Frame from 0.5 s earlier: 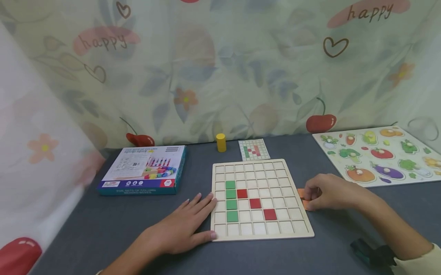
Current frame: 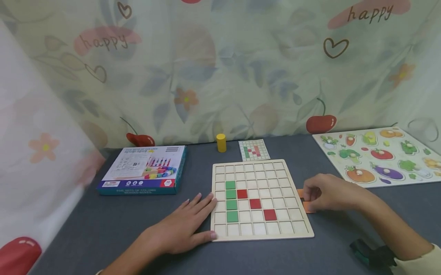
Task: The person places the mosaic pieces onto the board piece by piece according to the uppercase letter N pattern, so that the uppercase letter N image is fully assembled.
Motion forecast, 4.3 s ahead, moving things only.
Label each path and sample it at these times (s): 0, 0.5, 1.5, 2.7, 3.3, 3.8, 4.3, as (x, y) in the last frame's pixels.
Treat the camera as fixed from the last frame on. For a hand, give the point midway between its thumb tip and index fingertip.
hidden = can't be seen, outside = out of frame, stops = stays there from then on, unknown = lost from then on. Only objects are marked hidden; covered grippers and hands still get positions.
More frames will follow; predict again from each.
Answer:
orange square mosaic tile: (308, 207) (309, 205) (301, 199) (268, 203) stops
right hand: (304, 202) (306, 199) (298, 193) (267, 197) (269, 197) (296, 188) (301, 189)

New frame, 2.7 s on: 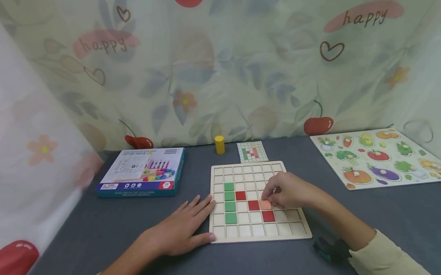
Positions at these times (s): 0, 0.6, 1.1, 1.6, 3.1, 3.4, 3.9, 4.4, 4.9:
orange square mosaic tile: (300, 194) (300, 194) (300, 194) (301, 193) (282, 190) (271, 192) (263, 195) stops
right hand: (265, 198) (267, 198) (294, 189) (299, 190) (279, 185) (270, 186) (263, 191) (295, 190) (305, 193)

